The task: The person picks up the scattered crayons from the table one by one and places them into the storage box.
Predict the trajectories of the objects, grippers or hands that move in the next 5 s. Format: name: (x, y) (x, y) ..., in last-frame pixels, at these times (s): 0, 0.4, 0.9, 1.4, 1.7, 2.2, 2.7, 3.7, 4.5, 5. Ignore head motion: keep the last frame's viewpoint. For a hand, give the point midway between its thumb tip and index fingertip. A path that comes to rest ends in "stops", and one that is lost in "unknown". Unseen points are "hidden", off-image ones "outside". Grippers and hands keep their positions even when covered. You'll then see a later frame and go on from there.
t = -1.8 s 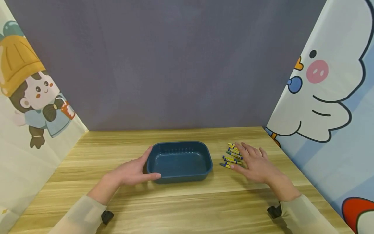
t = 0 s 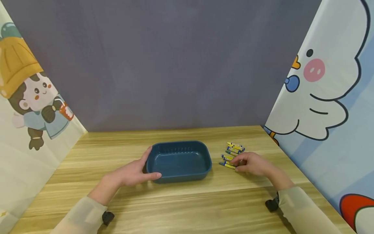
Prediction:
gray-blue crayon with yellow wrapper: (228, 166) (227, 169) (226, 167) (221, 157) (211, 151) (194, 146) (176, 148) (163, 157) stops
right hand: (235, 169) (234, 171) (232, 169) (227, 159) (217, 153) (199, 147) (180, 148) (167, 157) stops

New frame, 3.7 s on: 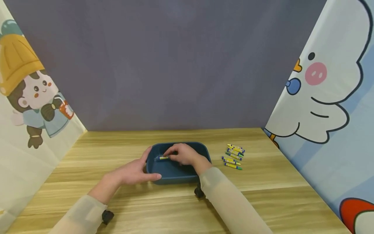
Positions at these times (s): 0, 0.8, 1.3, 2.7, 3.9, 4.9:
green crayon with yellow wrapper: (233, 166) (233, 166) (233, 166) (233, 166) (232, 167) (217, 155)
right hand: (167, 158) (168, 158) (168, 158) (221, 154) (237, 170) (221, 156)

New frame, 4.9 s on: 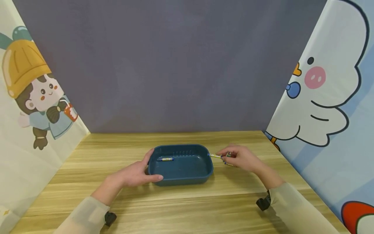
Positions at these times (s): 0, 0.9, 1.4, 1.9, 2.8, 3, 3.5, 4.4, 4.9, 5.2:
green crayon with yellow wrapper: (218, 157) (176, 153) (166, 157) (166, 162) stops
right hand: (222, 158) (179, 153) (169, 159) (169, 164) (168, 163) (168, 163) (169, 163) (215, 152) (236, 164) (239, 168)

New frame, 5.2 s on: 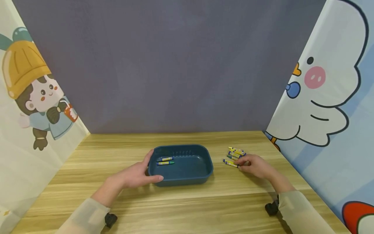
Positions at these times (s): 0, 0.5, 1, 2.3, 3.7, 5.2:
yellow crayon with yellow wrapper: (233, 165) (233, 167) (232, 165) (179, 154) (166, 166) (166, 166)
right hand: (239, 168) (238, 170) (237, 167) (183, 155) (168, 167) (218, 151)

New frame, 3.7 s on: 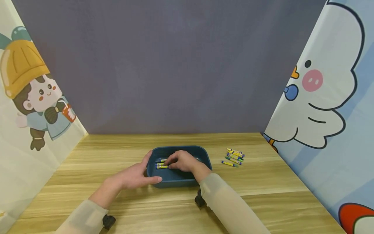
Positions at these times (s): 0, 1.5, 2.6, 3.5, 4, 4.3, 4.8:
dark gray crayon with yellow wrapper: (230, 164) (230, 164) (230, 165) (225, 155) (206, 149) (192, 151) (172, 159)
right hand: (167, 168) (217, 152) (233, 166) (229, 157) (209, 152) (195, 153) (175, 160)

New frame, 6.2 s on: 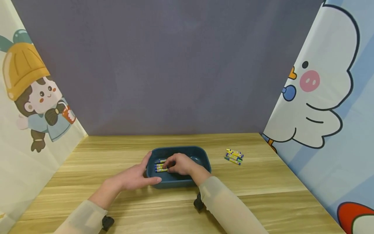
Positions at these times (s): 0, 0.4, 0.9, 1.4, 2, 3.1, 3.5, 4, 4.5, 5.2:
teal crayon with yellow wrapper: (233, 161) (233, 161) (233, 161) (233, 161) (233, 161) (231, 163) (222, 154) (199, 150) (177, 156) (165, 165)
right hand: (166, 171) (165, 171) (169, 160) (207, 150) (238, 160) (237, 165) (227, 156) (206, 152) (183, 157) (168, 166)

